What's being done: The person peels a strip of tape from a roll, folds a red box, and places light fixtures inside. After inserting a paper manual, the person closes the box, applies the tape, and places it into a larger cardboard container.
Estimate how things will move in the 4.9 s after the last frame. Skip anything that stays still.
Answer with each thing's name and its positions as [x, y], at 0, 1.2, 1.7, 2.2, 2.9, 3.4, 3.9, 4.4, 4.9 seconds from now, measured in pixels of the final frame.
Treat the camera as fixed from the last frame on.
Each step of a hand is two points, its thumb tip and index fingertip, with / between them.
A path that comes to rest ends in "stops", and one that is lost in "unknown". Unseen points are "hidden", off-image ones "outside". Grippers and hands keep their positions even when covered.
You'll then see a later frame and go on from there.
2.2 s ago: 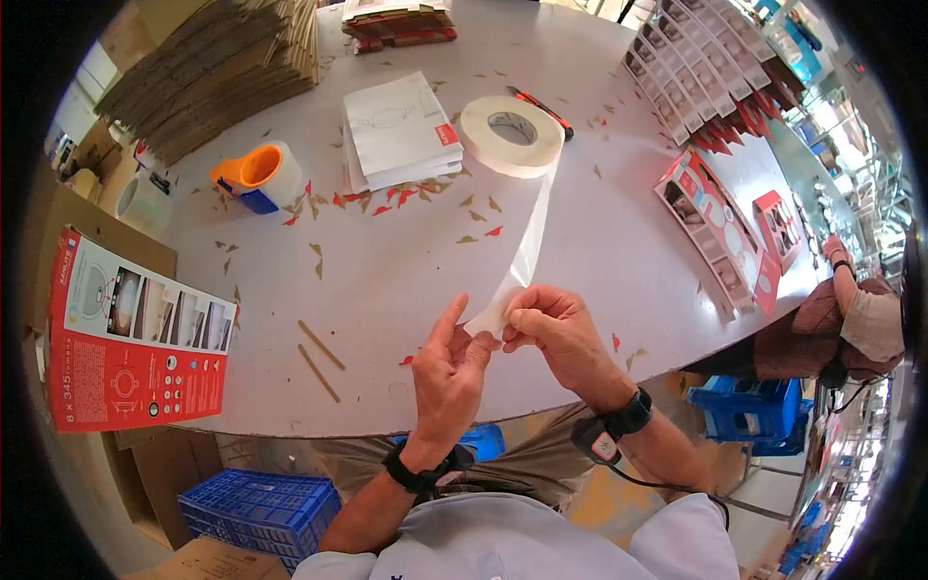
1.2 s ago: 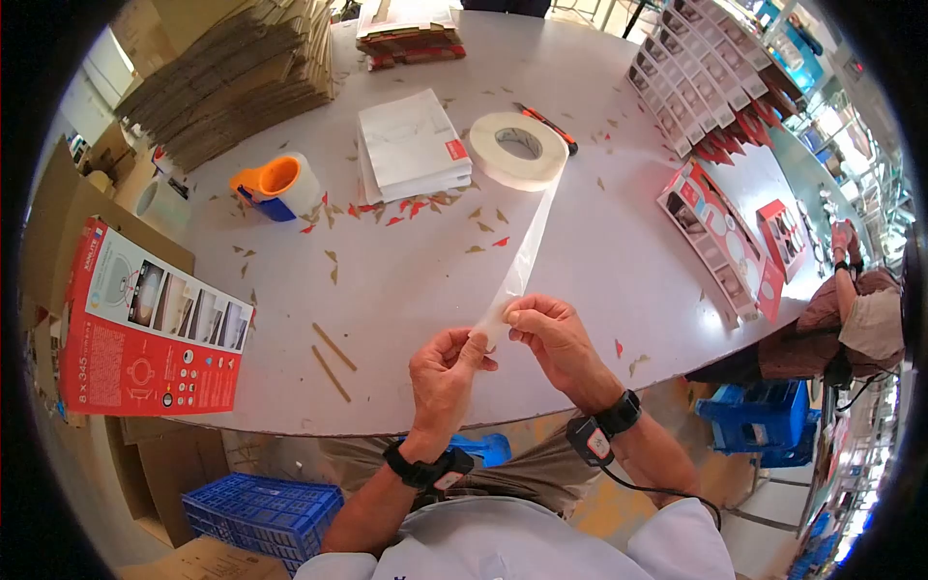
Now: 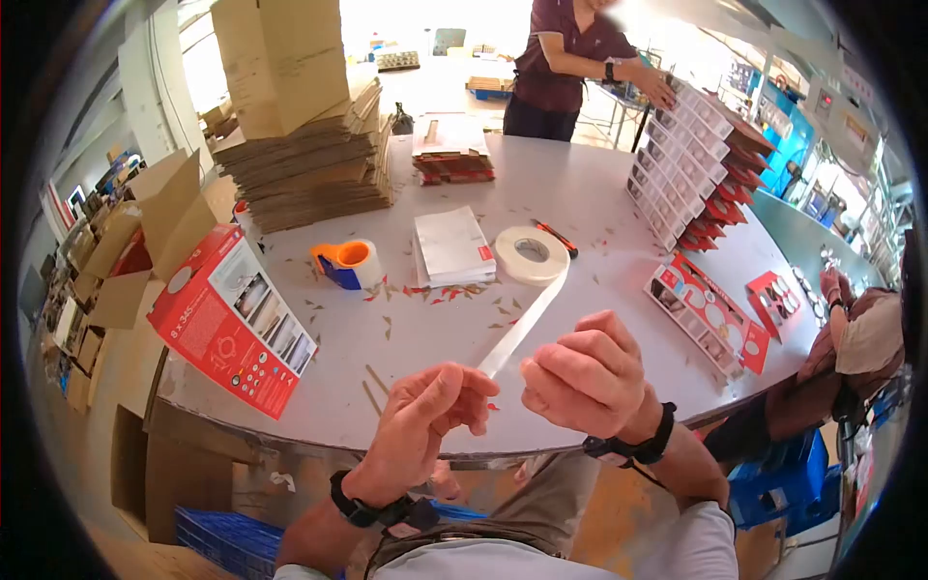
red light fixture box: [232, 322] [232, 322] [232, 322] [244, 320] [352, 332] [344, 316] [346, 321] stops
small clear tape seal: hidden hidden hidden hidden [386, 322] [324, 307] [316, 308] [319, 310] hidden
left hand: [452, 366]/[488, 390] [438, 396]/[427, 383] [202, 317]/[177, 279] [201, 315]/[193, 265] [310, 333]/[300, 286] [303, 324]/[290, 255] [302, 327]/[300, 285] [307, 329]/[306, 293] [315, 332]/[306, 300]
right hand: [539, 371]/[533, 370] [457, 393]/[465, 388] [484, 416]/[486, 412] [496, 426]/[495, 423] [388, 340]/[380, 347] [340, 309]/[333, 316] [332, 301]/[325, 308] [332, 304]/[325, 311] [332, 304]/[333, 325]

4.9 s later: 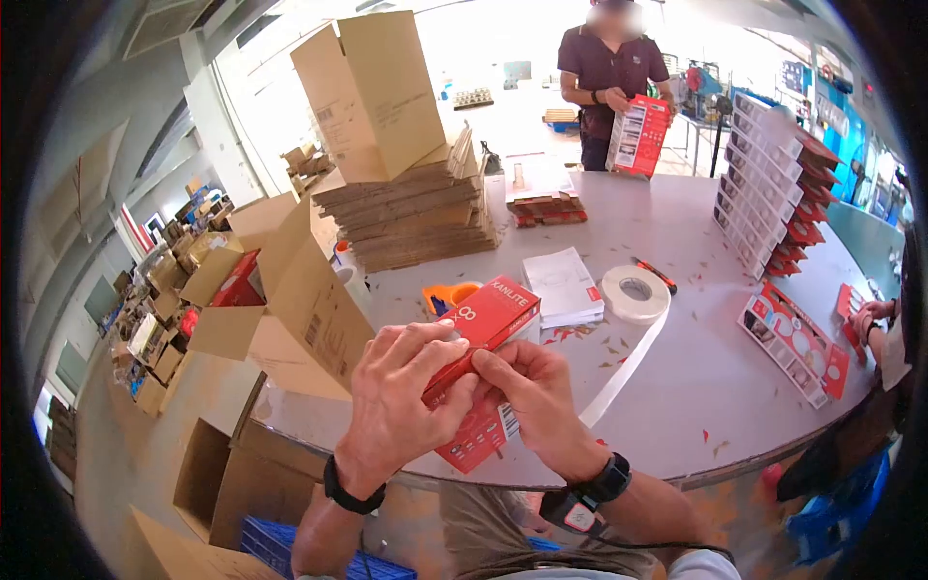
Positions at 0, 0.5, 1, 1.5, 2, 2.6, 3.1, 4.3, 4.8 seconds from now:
red light fixture box: [478, 365] [458, 381] [443, 435] [432, 432] [274, 45] [186, 233] [239, 282] [240, 302] [240, 302]
left hand: [465, 376]/[460, 348] [472, 378]/[449, 334] [458, 381]/[426, 325] [417, 382]/[382, 316] [280, 309]/[275, 315] [264, 338]/[260, 331] [263, 345]/[259, 332] [495, 478]/[491, 461] [554, 465]/[542, 440]
right hand: [481, 351]/[479, 370] [452, 344]/[449, 271] [478, 405]/[435, 341] [489, 407]/[456, 343] unknown

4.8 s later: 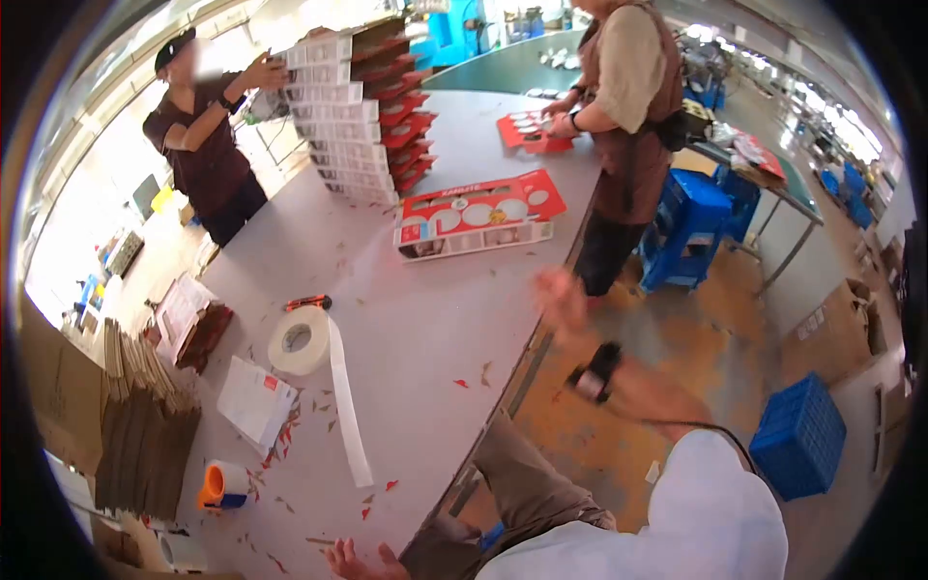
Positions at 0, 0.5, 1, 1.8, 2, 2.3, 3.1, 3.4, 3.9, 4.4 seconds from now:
red light fixture box: [476, 216] [474, 223] [492, 299] [402, 500] [367, 521] [354, 516] [339, 520] [331, 521] [336, 520] [340, 517]
left hand: [382, 543]/[351, 541] [396, 540]/[362, 533] [370, 441]/[348, 425] [326, 539]/[312, 527] outside/[312, 578] outside [335, 579]/[317, 578] stops
right hand: [516, 299]/[519, 300] [542, 203]/[540, 205] [596, 295]/[593, 267] [523, 448]/[509, 451] [440, 449]/[425, 453] [409, 422]/[385, 432] [245, 451]/[248, 424] [248, 443]/[255, 425] [258, 448]/[265, 435] [272, 393]/[278, 381]

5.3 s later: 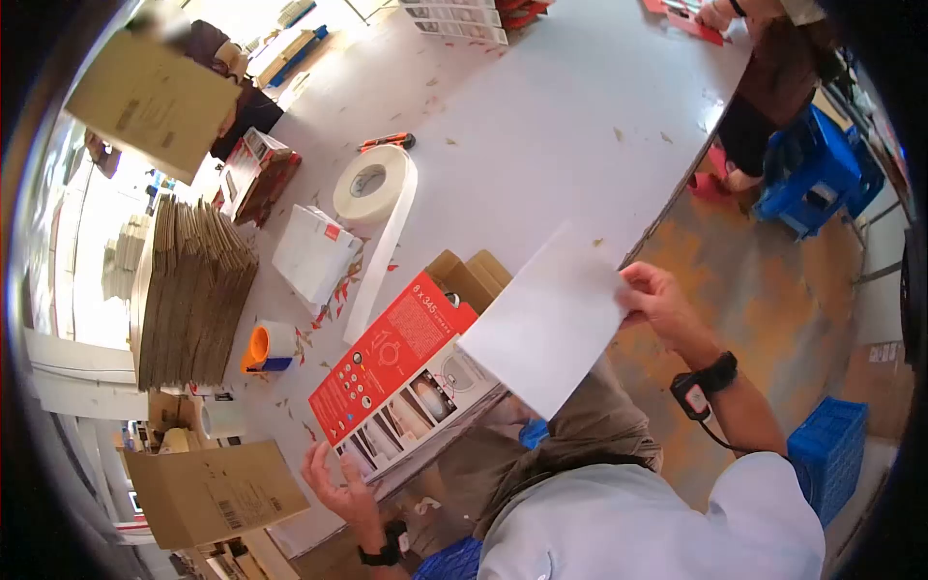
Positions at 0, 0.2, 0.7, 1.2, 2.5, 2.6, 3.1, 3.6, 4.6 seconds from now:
red light fixture box: [406, 370] [423, 357] [415, 370] [404, 389] [404, 378] [403, 377] [394, 382] [388, 384] [257, 450]
white paper manual: [548, 319] [574, 270] [545, 221] [513, 287] [498, 302] [484, 309] hidden hidden hidden
left hand: [345, 457]/[325, 442] [403, 403]/[400, 373] [448, 317]/[459, 299] [434, 329]/[441, 303] [351, 449]/[322, 431] [350, 449]/[322, 430] [353, 447]/[324, 431] [360, 447]/[327, 435] [264, 534]/[209, 472]
right hand: [616, 292]/[611, 272] [647, 273]/[640, 264] [516, 277]/[487, 284] [503, 301]/[479, 305] [550, 295]/[545, 301] [517, 316]/[517, 326] [482, 337]/[488, 332] [460, 321]/[458, 327] [278, 462]/[244, 460]

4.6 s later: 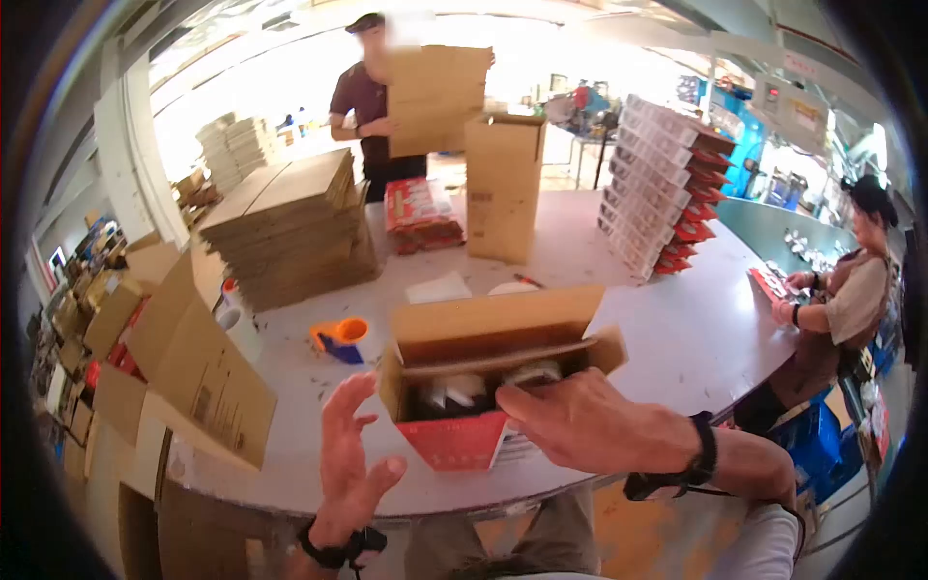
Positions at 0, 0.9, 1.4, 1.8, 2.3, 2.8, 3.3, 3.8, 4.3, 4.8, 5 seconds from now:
red light fixture box: [486, 399] [477, 411] [481, 424] [495, 415] [493, 417] [475, 395] [490, 411] [493, 414] [490, 414] [483, 413] [482, 416]
left hand: [401, 460]/[348, 376] [222, 425]/[207, 380] [422, 422]/[370, 344] [400, 385]/[375, 347] [398, 369]/[365, 344] [355, 325]/[332, 299] [387, 345]/[377, 323] [397, 361]/[402, 344] [419, 371]/[411, 335] [422, 389]/[404, 340] [434, 396]/[403, 347]
right hand: [526, 413]/[526, 393] [509, 415]/[521, 393] [555, 444]/[580, 392] [558, 352]/[573, 314] [548, 331]/[590, 300] [556, 308]/[588, 294] [560, 329]/[574, 320] [567, 326]/[584, 317] [565, 325]/[578, 315] [555, 322]/[558, 301] [551, 366]/[553, 330]

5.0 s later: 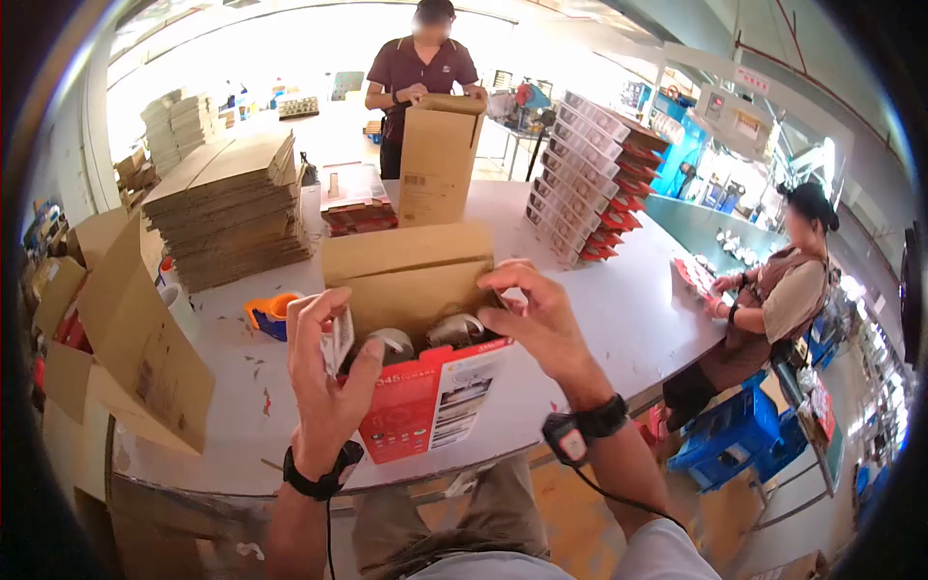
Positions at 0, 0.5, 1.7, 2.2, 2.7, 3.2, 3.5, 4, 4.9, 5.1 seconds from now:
red light fixture box: [418, 365] [436, 375] [432, 371] [432, 359] [428, 369] [429, 369] [429, 370] [424, 369] [422, 369] [429, 378]
left hand: [372, 345]/[345, 295] [386, 396]/[360, 325] [347, 358]/[359, 332] [352, 363]/[376, 338] [357, 358]/[347, 317] [387, 388]/[390, 347] [384, 387]/[391, 349] [390, 393]/[392, 354] [380, 345]/[345, 282] [403, 358]/[387, 292]
right hand: [481, 320]/[482, 287] [504, 372]/[493, 299] [506, 360]/[494, 325] [499, 346]/[520, 270] [505, 359]/[502, 316] [495, 384]/[484, 353] [507, 301]/[499, 219] [440, 253]/[440, 254] [482, 375]/[467, 351] [491, 378]/[482, 352]

